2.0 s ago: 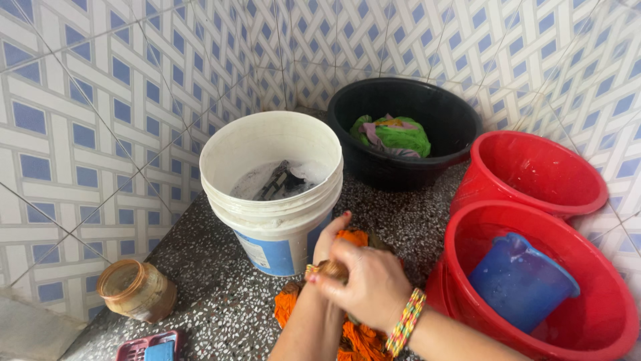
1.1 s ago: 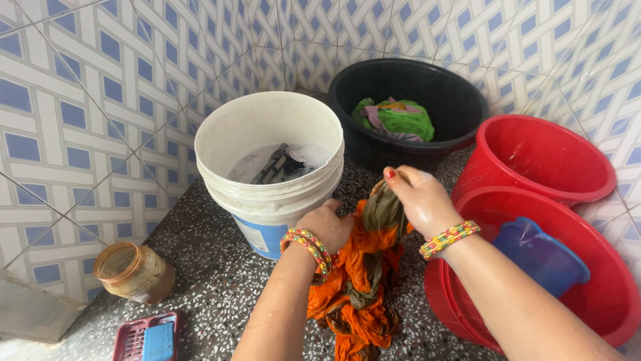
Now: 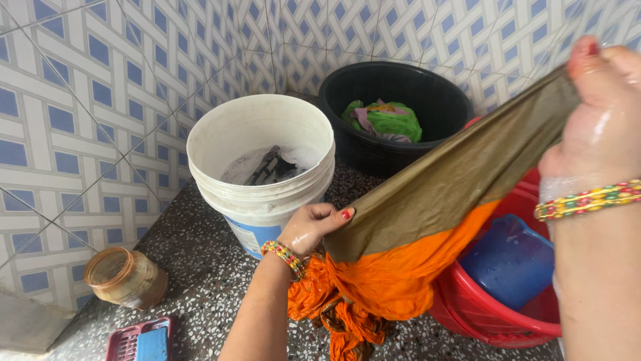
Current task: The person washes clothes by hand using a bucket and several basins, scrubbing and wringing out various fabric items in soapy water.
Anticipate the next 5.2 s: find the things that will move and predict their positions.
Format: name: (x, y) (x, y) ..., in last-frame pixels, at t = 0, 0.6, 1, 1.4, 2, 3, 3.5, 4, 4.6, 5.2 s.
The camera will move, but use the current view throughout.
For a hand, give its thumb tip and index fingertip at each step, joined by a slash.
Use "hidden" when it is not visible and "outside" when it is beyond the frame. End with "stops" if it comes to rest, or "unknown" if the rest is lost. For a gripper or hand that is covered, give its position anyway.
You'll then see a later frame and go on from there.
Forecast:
orange cloth with olive-brown border: (401, 256) (376, 248) (363, 269) (360, 254) (351, 294) (361, 231) (341, 262) (344, 260) (391, 262) (362, 232)
left hand: (351, 210)/(336, 231) (343, 168)/(340, 185) (357, 174)/(366, 182) (299, 242)/(309, 246) (334, 211)/(350, 217) (338, 194)/(328, 213) (322, 205)/(333, 206) (325, 198)/(333, 199) (369, 207)/(367, 201) (339, 205)/(328, 217)
right hand: (577, 62)/(574, 74) (522, 92)/(516, 95) (378, 193)/(379, 180) (284, 272)/(311, 271) (332, 210)/(339, 227) (404, 175)/(402, 172) (321, 211)/(341, 222) (342, 199)/(346, 212) (353, 243)/(341, 242) (396, 166)/(400, 157)

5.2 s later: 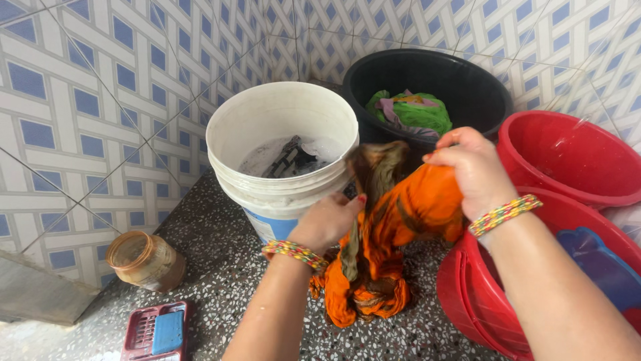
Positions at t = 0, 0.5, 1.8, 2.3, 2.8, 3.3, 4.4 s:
orange cloth with olive-brown border: (386, 231) (385, 267) (375, 257) (354, 286) (357, 264) (364, 240) (365, 293)
left hand: (362, 199)/(350, 211) (365, 213)/(367, 216) (363, 212)/(343, 212) (345, 195)/(361, 198) (336, 193)/(343, 199) (340, 171)/(354, 169) (344, 209)/(350, 215)
right hand: (430, 161)/(434, 151) (366, 201)/(374, 204) (396, 182)/(404, 191) (336, 220)/(352, 232) (354, 209)/(358, 221) (360, 235)/(346, 240) (351, 207)/(357, 221)

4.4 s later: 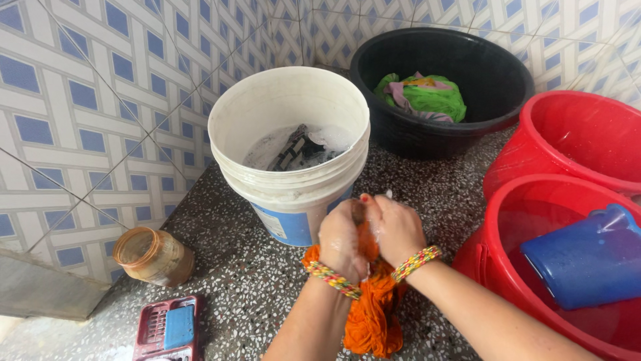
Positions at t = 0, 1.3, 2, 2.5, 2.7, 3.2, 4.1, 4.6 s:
orange cloth with olive-brown border: (373, 286) (355, 253) (342, 253) (345, 282) (373, 259) (359, 251) (355, 282) (367, 258)
left hand: (350, 200)/(355, 206) (321, 157)/(324, 167) (330, 204)/(349, 201) (331, 201)/(345, 199) (362, 203)/(378, 201) (354, 179)/(366, 186) (332, 192)/(345, 192) (361, 182)/(363, 192)
right hand: (357, 198)/(363, 212) (409, 195)/(402, 192) (309, 256)/(321, 250) (325, 234)/(333, 234) (382, 188)/(383, 199) (374, 232)/(372, 220) (342, 208)/(349, 214) (385, 192)/(391, 199)

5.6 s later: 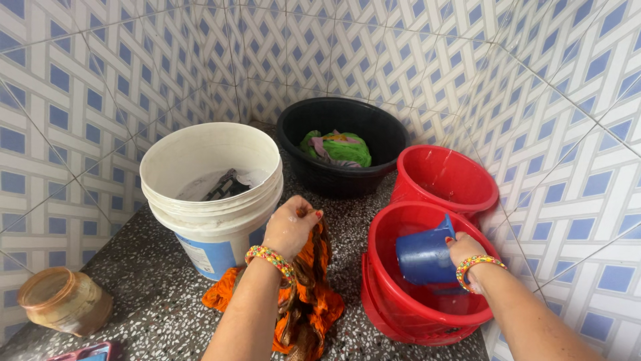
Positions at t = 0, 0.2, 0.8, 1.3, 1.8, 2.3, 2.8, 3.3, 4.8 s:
orange cloth with olive-brown border: (301, 291) (298, 295) (295, 297) (290, 310) (263, 304) (289, 309) (290, 294) (282, 283) (314, 282)
blue plastic mug: (429, 257) (416, 274) (409, 240) (299, 325) (284, 337) (389, 238) (392, 245) stops
left hand: (320, 213)/(309, 216) (311, 232)/(303, 234) (299, 233)/(293, 236) (301, 253)/(300, 254) (316, 295)/(311, 290) (294, 242)/(292, 248) (308, 192)/(300, 202) (275, 165)/(266, 176) (309, 241)/(305, 250)
right hand: (447, 239)/(450, 239) (433, 249)/(432, 255) (414, 217)/(423, 218) (323, 274)/(314, 268) (278, 295)/(279, 294) (387, 201)/(397, 199) (350, 258)/(349, 254) (300, 310)/(301, 294) (332, 202)/(326, 192)

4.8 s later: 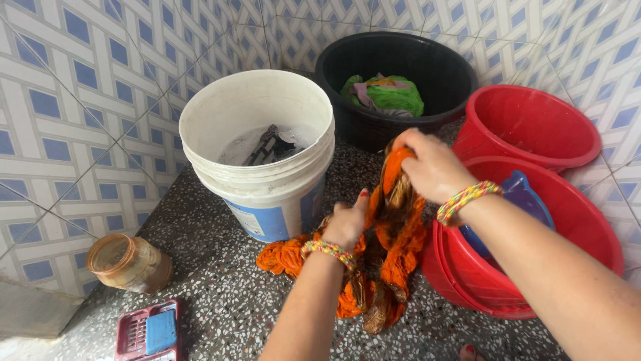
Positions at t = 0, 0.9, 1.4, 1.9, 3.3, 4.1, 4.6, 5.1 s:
orange cloth with olive-brown border: (381, 251) (323, 262) (365, 251) (370, 218) (347, 245) (374, 215) (315, 253) (308, 256)
left hand: (371, 205)/(365, 214) (339, 211)/(355, 216) (361, 198)/(381, 201) (354, 166)/(374, 168) (351, 213)/(369, 210) (353, 177)/(366, 178) (344, 217)/(358, 219) (337, 213)/(345, 215)
right hand: (403, 160)/(395, 149) (345, 216)/(355, 231) (376, 208)/(362, 199) (379, 211)/(367, 206) (371, 193)/(374, 208) (413, 198)/(409, 182) (333, 248)/(341, 248) (340, 224)/(347, 230)

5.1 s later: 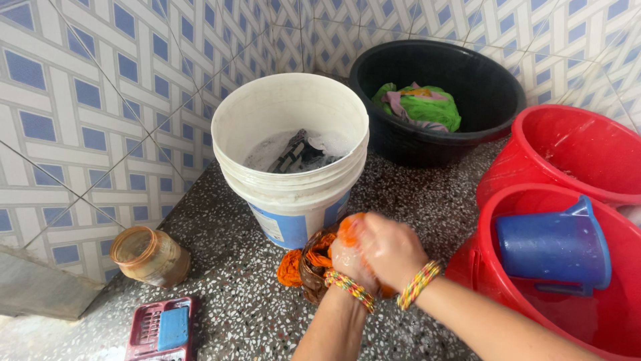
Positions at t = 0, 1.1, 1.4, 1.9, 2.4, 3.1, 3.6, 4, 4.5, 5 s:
orange cloth with olive-brown border: (325, 259) (398, 232) (342, 256) (336, 266) (400, 223) (372, 249) (375, 255) (369, 245) (376, 241) (412, 223)
left hand: (361, 217)/(368, 220) (376, 202)/(363, 213) (348, 211)/(369, 210) (352, 217)/(356, 222) (388, 183)/(386, 187) (364, 216)/(361, 227) (364, 208)/(373, 211) (354, 189)/(359, 187) (374, 158)/(360, 179) (377, 172)/(372, 147)
right hand: (362, 229)/(370, 236) (428, 164)/(415, 152) (339, 256)/(350, 249) (346, 237)/(359, 241) (385, 213)/(373, 220) (380, 203)/(398, 194) (374, 201)/(387, 210) (375, 191)/(375, 198) (382, 221)/(368, 204) (436, 150)/(419, 136)

